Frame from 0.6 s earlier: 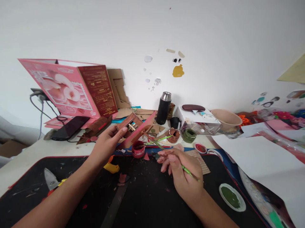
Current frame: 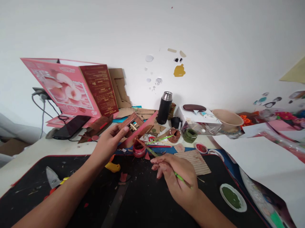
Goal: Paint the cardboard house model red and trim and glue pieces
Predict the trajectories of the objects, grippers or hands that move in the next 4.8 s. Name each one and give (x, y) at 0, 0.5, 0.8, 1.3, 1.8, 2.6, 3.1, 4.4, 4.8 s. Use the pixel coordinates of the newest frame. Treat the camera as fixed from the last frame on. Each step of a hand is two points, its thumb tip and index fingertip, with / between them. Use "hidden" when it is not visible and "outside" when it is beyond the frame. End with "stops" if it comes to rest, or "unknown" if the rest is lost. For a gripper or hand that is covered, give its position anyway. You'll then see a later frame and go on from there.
green-handled paintbrush: (165, 164) (165, 164) (163, 165) (168, 162) (158, 171) (156, 172) (163, 165) (162, 165) (155, 173)
right hand: (161, 163)/(151, 165) (160, 162)/(151, 164) (159, 164)/(149, 165) (164, 159)/(153, 161) (155, 169)/(145, 171) (152, 173)/(143, 172) (159, 164)/(150, 166) (158, 165)/(149, 166) (150, 175)/(142, 175)

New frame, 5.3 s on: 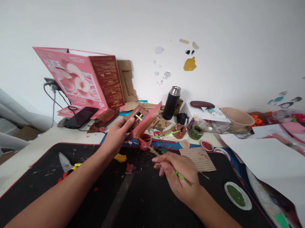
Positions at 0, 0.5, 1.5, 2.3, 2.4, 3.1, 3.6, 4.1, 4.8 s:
green-handled paintbrush: (165, 161) (162, 163) (162, 162) (171, 157) (168, 158) (171, 156) (168, 158) (174, 154) (185, 150)
left hand: (137, 117)/(136, 125) (138, 119)/(138, 126) (140, 119)/(138, 126) (141, 119)/(137, 127) (141, 120)/(137, 127) (141, 120)/(138, 128) (142, 121)/(139, 127) (143, 121)/(139, 125) (141, 119)/(137, 126)
right hand: (163, 161)/(153, 162) (160, 162)/(150, 163) (161, 158)/(151, 161) (168, 153)/(158, 157) (167, 155)/(157, 159) (169, 152)/(158, 156) (165, 155)/(156, 160) (172, 149)/(161, 154) (184, 146)/(172, 148)

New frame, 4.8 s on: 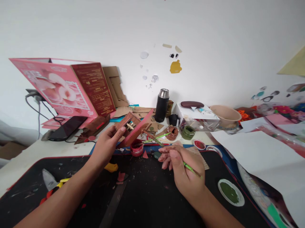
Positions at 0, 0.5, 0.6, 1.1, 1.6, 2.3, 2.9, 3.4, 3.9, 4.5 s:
green-handled paintbrush: (173, 153) (177, 150) (176, 149) (174, 150) (176, 149) (174, 150) (171, 153) (174, 148) (179, 147) (174, 150)
right hand: (171, 150)/(159, 153) (175, 145)/(164, 150) (175, 145)/(164, 151) (172, 145)/(162, 149) (175, 145)/(164, 149) (171, 146)/(162, 151) (169, 149)/(159, 152) (173, 145)/(162, 150) (176, 142)/(166, 147) (172, 147)/(162, 152)

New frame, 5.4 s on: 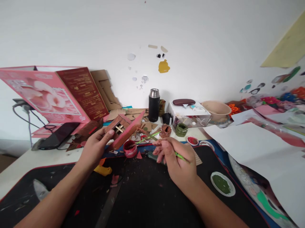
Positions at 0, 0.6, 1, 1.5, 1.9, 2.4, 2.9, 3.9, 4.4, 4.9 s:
green-handled paintbrush: (164, 146) (163, 147) (162, 149) (163, 147) (169, 143) (167, 144) (165, 146) (166, 146) (171, 142) (168, 144)
left hand: (118, 128)/(114, 137) (120, 129)/(116, 135) (121, 129)/(117, 133) stops
right hand: (161, 142)/(153, 148) (160, 142)/(152, 149) (160, 143)/(150, 149) (160, 143)/(151, 149) (167, 137)/(156, 145) (164, 140)/(155, 147) (162, 142)/(154, 149) (163, 142)/(155, 149) (168, 137)/(160, 146) (165, 140)/(157, 148)

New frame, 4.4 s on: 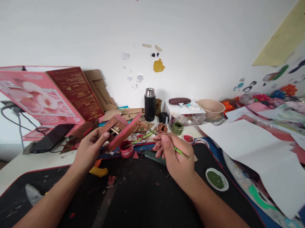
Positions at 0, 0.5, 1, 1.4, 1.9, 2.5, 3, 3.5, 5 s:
right hand: (162, 136)/(155, 144) (159, 138)/(152, 147) (163, 135)/(154, 142) (158, 140)/(150, 148) (163, 135)/(154, 144) (167, 133)/(156, 138) (165, 135)/(155, 139) (160, 138)/(152, 146) (158, 141)/(150, 148)

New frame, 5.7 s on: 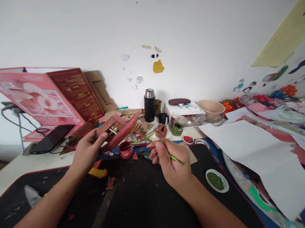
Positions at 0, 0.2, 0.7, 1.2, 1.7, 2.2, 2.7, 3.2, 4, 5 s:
green-handled paintbrush: (159, 147) (162, 145) (161, 145) (163, 144) (165, 141) (161, 146) (165, 141) (160, 147) (152, 151) (155, 152)
right hand: (157, 143)/(147, 151) (160, 141)/(150, 148) (158, 142)/(149, 148) (161, 140)/(152, 147) (162, 137)/(154, 143) (156, 142)/(149, 149) (163, 137)/(153, 143) (156, 143)/(148, 150) (150, 150)/(141, 156) (151, 149)/(143, 154)

